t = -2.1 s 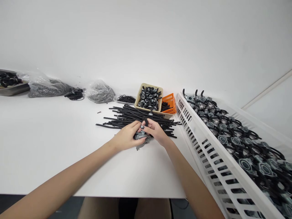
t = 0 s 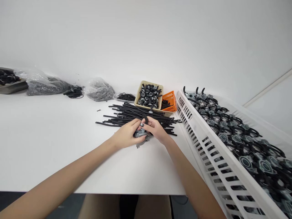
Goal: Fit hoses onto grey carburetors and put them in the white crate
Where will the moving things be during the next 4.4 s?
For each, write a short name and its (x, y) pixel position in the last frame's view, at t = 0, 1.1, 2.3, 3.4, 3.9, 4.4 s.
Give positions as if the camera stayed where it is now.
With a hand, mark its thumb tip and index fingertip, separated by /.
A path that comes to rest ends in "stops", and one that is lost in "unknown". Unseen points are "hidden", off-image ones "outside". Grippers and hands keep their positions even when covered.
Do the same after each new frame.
right hand: (140, 125)/(142, 125) (147, 128)/(145, 125) (146, 129)/(148, 124) (143, 130)/(143, 125) (146, 130)/(149, 125) (142, 130)/(140, 126)

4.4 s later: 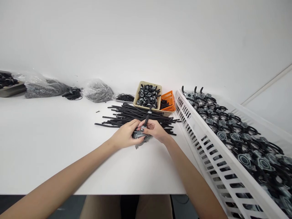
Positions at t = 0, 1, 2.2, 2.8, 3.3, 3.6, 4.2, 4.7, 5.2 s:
grey metal carburetor: (140, 134) (140, 133) (139, 132) (139, 133) (130, 119) (129, 119) (125, 116) stops
carburetor cap with short curved black hose: (146, 121) (147, 122) (145, 123) (151, 120) (133, 101) (132, 100) (128, 97) stops
long black rubber hose: hidden hidden hidden hidden hidden (157, 124) (168, 110) (159, 107) (164, 144)
left hand: (142, 136)/(143, 129) (143, 137)/(144, 127) (141, 136)/(143, 120) (136, 125)/(144, 120) (122, 110)/(131, 110) (121, 110)/(130, 109) (119, 108)/(125, 106) stops
right hand: (141, 130)/(139, 126) (148, 121)/(145, 117) (140, 128)/(143, 128) (143, 123)/(144, 124) (159, 123)/(161, 122) (160, 124)/(161, 124) (185, 106)/(187, 109) (156, 118)/(158, 107) (135, 129)/(139, 127)

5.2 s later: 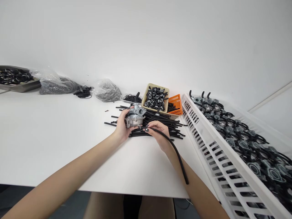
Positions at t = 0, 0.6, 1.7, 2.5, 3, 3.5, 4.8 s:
grey metal carburetor: (135, 116) (136, 117) (134, 118) (135, 118) (135, 118) (139, 121) (144, 123)
carburetor cap with short curved black hose: (137, 98) (138, 99) (136, 99) (136, 100) (137, 100) (141, 102) (147, 106)
long black rubber hose: (174, 146) (177, 139) (176, 139) (173, 140) (166, 121) (152, 123) (138, 128)
left hand: (130, 109)/(134, 107) (131, 111)/(134, 107) (124, 109)/(130, 107) unknown
right hand: (145, 130)/(148, 128) (147, 126)/(147, 127) (145, 127)/(151, 131) (143, 128)/(147, 131) (145, 125)/(149, 124) (144, 128)/(149, 120) (149, 128)/(155, 109)

